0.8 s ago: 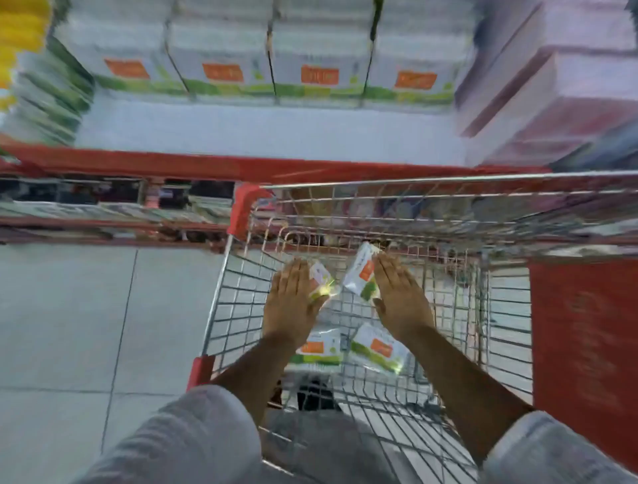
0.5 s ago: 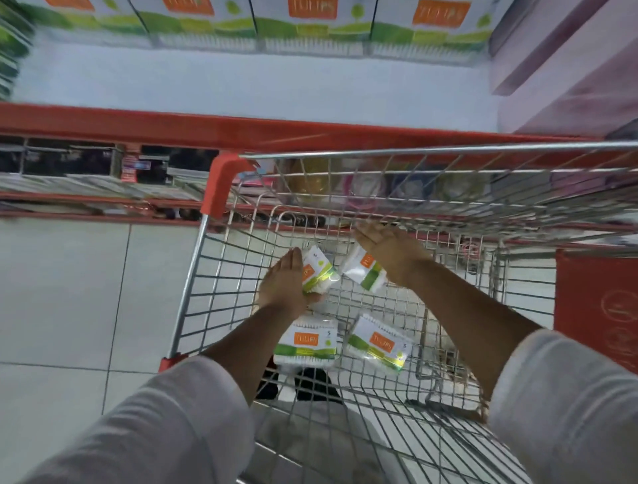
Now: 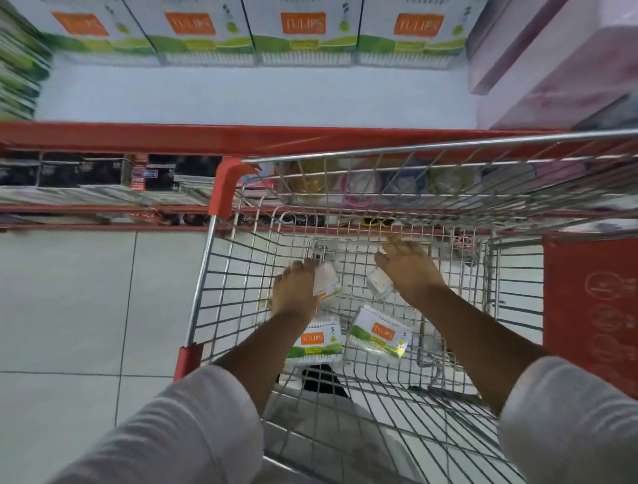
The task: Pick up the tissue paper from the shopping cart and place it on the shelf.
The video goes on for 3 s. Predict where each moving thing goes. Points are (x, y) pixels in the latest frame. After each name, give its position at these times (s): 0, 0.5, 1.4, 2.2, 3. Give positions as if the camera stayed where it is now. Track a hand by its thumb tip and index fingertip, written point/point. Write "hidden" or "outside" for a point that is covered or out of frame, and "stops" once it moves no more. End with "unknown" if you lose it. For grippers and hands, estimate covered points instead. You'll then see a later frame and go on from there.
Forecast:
white and green Tulips tissue pack: (319, 282) (254, 232) (83, 68) (74, 81) (74, 81)
white and green Tulips tissue pack: (387, 279) (356, 236) (167, 62) (190, 80) (190, 80)
white and green Tulips tissue pack: (314, 339) (314, 339) (314, 339) (318, 335) (313, 296)
white and green Tulips tissue pack: (381, 333) (381, 333) (381, 333) (373, 325) (368, 353)
left hand: (313, 297)/(307, 265) (236, 258)/(239, 206) (85, 92)/outside (309, 352)/(309, 306) (289, 307)/(297, 279)
right hand: (406, 278)/(378, 249) (381, 276)/(372, 211) (162, 68)/outside (368, 346)/(378, 286) (368, 377)/(366, 338)

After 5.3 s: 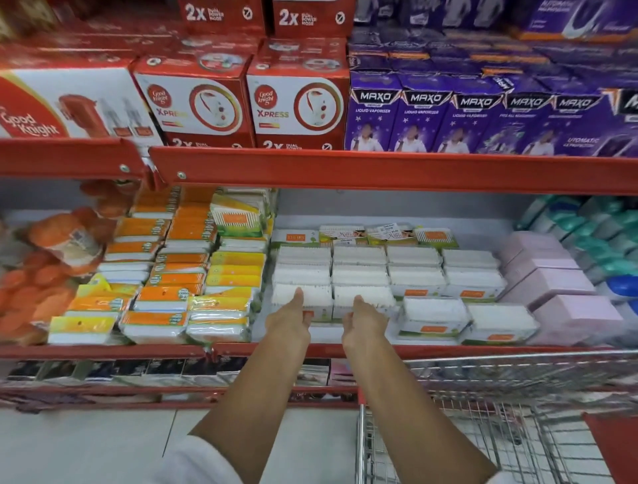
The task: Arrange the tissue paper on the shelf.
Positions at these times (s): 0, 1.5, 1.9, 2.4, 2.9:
white and green Tulips tissue pack: (363, 301) (394, 305) stops
white and green Tulips tissue pack: (433, 317) (429, 306) (443, 311) (424, 303) (429, 304)
white and green Tulips tissue pack: (498, 324) (493, 306) (501, 310) (493, 303) (499, 304)
left hand: (301, 288)/(301, 303) (424, 290)/(421, 307) (471, 302)/(435, 286) (424, 317)/(418, 242) (422, 319)/(411, 239)
right hand: (354, 294)/(360, 307) (478, 302)/(477, 307) (464, 290)/(483, 256) (496, 324)/(456, 243) (476, 323)/(446, 241)

